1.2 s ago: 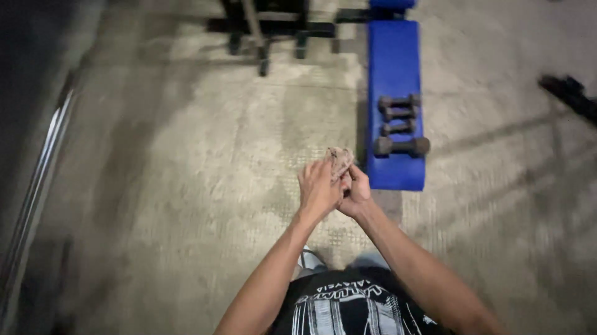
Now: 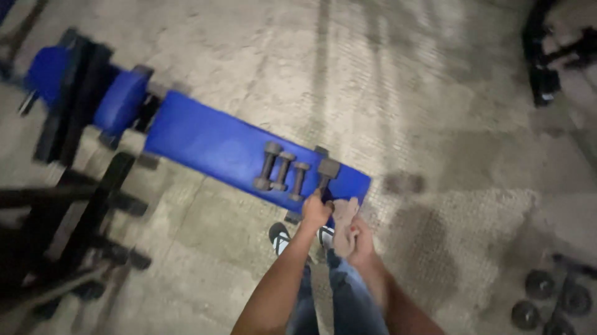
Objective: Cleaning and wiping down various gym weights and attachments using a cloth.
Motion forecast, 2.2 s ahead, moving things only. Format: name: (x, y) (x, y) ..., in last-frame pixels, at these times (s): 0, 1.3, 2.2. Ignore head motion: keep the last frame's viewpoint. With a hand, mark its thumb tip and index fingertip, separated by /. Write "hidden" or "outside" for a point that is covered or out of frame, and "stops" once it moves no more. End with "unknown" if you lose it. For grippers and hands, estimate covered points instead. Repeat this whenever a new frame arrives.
beige cloth: (345, 223) (390, 198) (550, 305)
large dark hex dumbbell: (323, 188) (369, 203) (512, 325)
left hand: (331, 200)/(323, 190) (374, 205)/(373, 211) (530, 334)/(521, 332)
right hand: (353, 218)/(342, 215) (393, 197)/(380, 191) (577, 312)/(556, 285)

